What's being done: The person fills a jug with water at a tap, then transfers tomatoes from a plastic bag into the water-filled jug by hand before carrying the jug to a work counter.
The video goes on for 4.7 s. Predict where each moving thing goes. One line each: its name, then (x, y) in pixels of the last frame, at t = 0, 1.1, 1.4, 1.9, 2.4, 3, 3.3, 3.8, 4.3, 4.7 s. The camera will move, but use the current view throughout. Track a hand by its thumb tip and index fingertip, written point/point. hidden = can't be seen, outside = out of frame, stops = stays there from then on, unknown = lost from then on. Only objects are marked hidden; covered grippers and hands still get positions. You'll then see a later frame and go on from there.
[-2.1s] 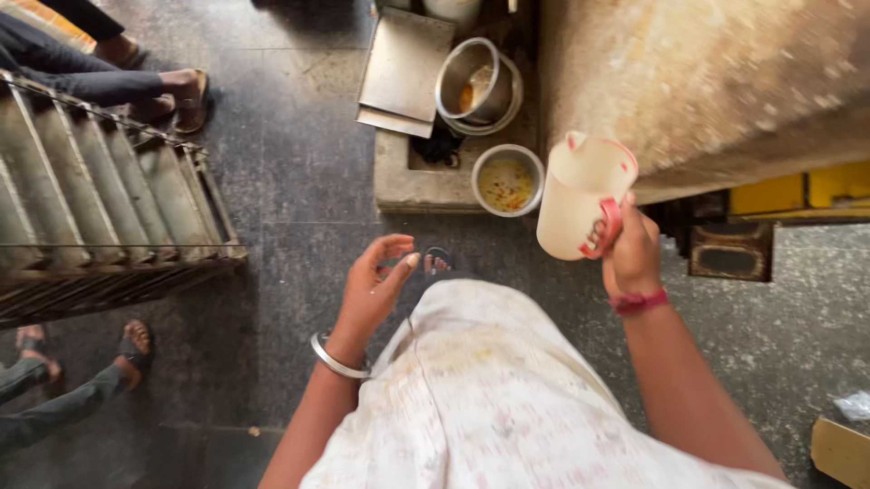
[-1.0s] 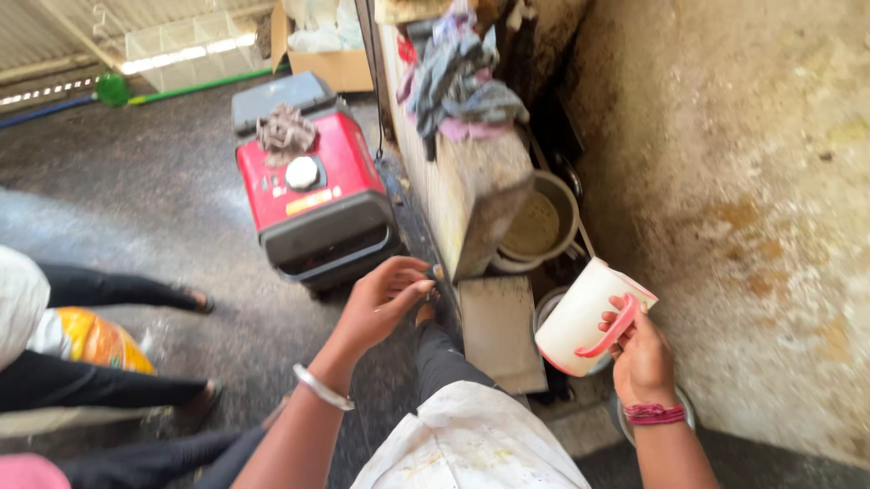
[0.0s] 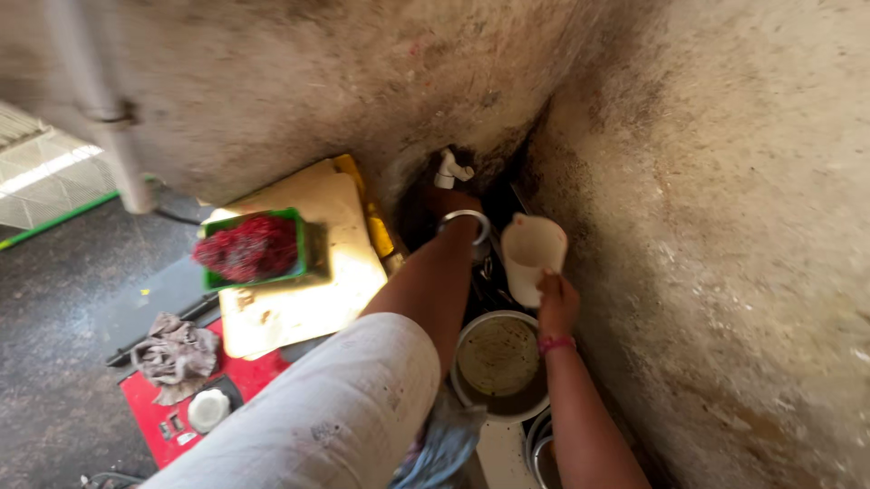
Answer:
white plastic jug with red handle: (533, 258) (534, 208) (514, 215) (502, 233) (505, 218) (512, 220) (500, 220) (491, 215) (480, 217) (482, 220)
left hand: (467, 225)/(453, 211) (480, 189)/(480, 176) (481, 186)/(489, 176) (491, 197)/(501, 172) (491, 193)/(503, 176) (487, 189)/(502, 175) (481, 188)/(488, 181) (482, 189)/(482, 189) (478, 190)/(472, 186) (480, 189)/(474, 186)
right hand: (550, 269)/(539, 287) (536, 217)/(526, 234) (523, 233)/(518, 239) (510, 239)/(507, 243) (516, 214)/(510, 231) (515, 218)/(512, 236) (506, 229)/(505, 243) (495, 230)/(494, 239) (486, 224)/(483, 236) (486, 213)/(482, 227)

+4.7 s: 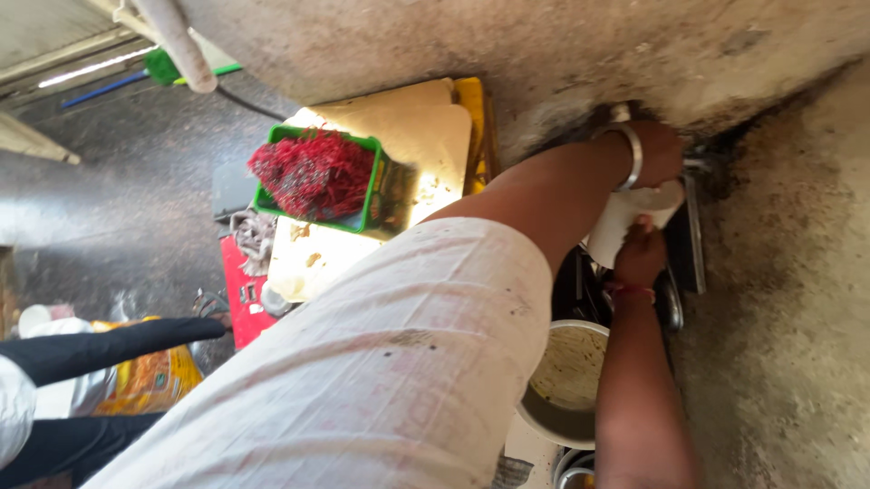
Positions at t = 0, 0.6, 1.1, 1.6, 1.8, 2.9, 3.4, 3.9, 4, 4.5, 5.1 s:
white plastic jug with red handle: (629, 220) (629, 247) (644, 212) (653, 200) (662, 198) (663, 211) (652, 212) (648, 215) (645, 214) stops
left hand: (648, 180)/(642, 172) (655, 178)/(649, 171) (659, 176)/(654, 171) (660, 164)/(655, 162) (626, 145)/(622, 143) (648, 170)/(645, 170) (664, 179)/(644, 170) (661, 185)/(647, 174) (667, 185)/(649, 175) (665, 182)/(642, 176) (672, 188)/(652, 174)
right hand: (640, 214)/(625, 229) (660, 240)/(641, 248) (639, 214)/(625, 230) (636, 212)/(625, 212) (641, 211)/(624, 217) (651, 231)/(623, 249) (657, 229)/(636, 246) (669, 242)/(648, 269) (675, 238)/(649, 270) (670, 230)/(648, 260) (672, 229)/(645, 252)

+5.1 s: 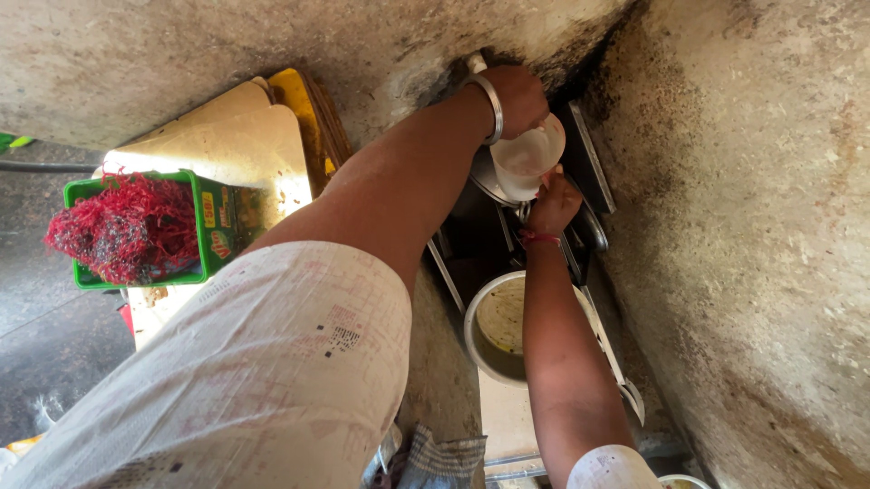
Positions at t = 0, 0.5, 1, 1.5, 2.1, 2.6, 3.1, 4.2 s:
white plastic jug with red handle: (526, 156) (529, 156) (534, 151) (529, 152) (531, 149) (535, 149) (536, 149) (537, 138)

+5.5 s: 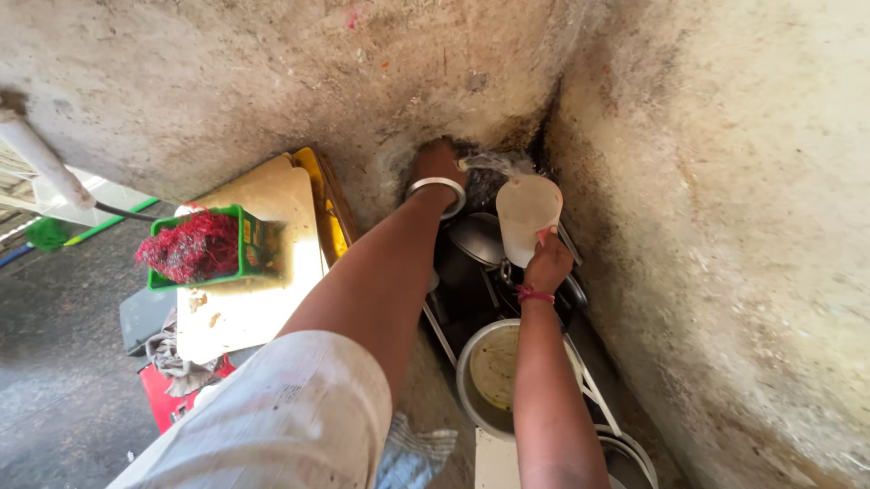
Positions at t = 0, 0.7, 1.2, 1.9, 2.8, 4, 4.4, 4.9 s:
white plastic jug with red handle: (527, 217) (529, 220) (595, 459) outside outside hidden hidden hidden
left hand: (454, 169)/(442, 156) (451, 170)/(428, 165) (522, 262)/(490, 226) outside outside unknown
right hand: (556, 226)/(539, 248) (557, 236)/(546, 261) outside outside outside unknown

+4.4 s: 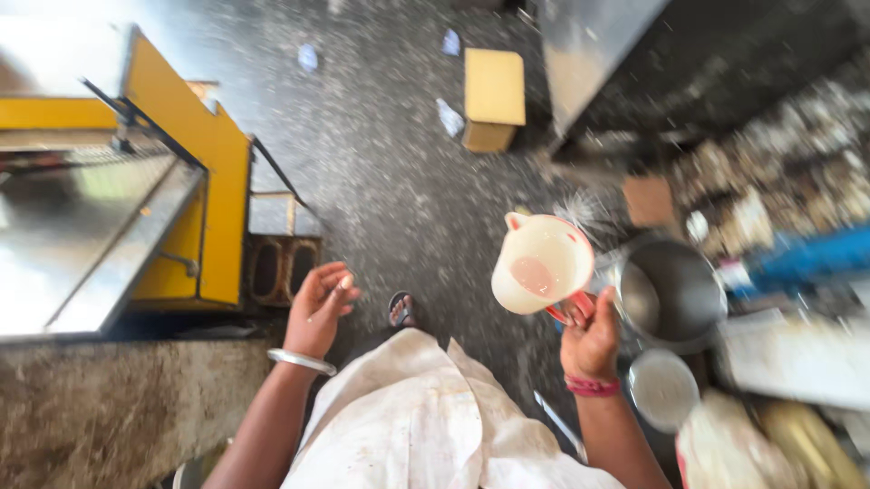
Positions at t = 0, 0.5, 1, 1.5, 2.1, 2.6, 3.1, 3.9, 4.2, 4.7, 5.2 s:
white plastic jug with red handle: (541, 264) (489, 54) (490, 36) (485, 17) outside outside outside outside outside outside outside
left hand: (348, 282)/(343, 267) (369, 99)/(358, 95) (416, 152)/(400, 156) (385, 140)/(368, 140) outside outside outside outside outside outside outside
right hand: (614, 292)/(588, 314) (562, 55)/(545, 96) (543, 5)/(545, 48) outside/(536, 33) outside outside outside outside outside outside outside

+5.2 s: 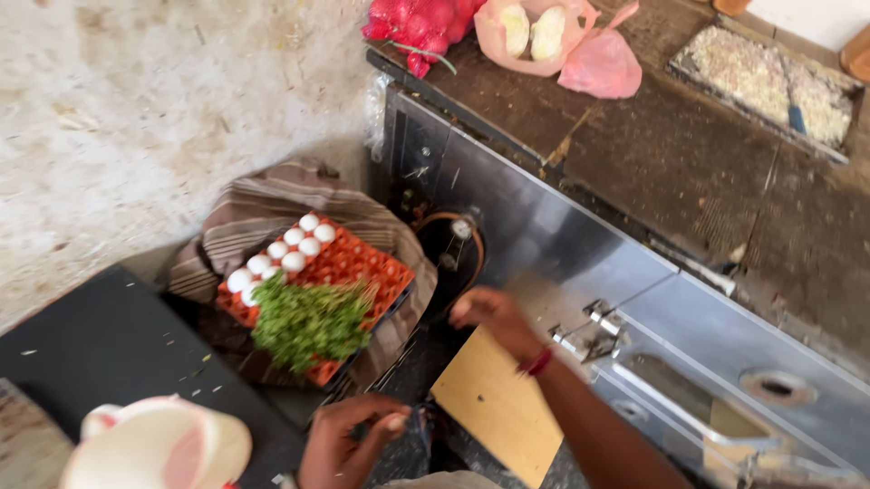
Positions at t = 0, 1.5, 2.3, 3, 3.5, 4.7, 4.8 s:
white plastic jug with red handle: (160, 446) (158, 455) (120, 408) stops
knotted pink plastic bag: (600, 64) hidden (254, 488) outside outside (271, 480) (270, 480)
left hand: (397, 412)/(405, 404) (220, 469)/outside outside outside outside (270, 478)/(264, 470) (271, 478)/(264, 471)

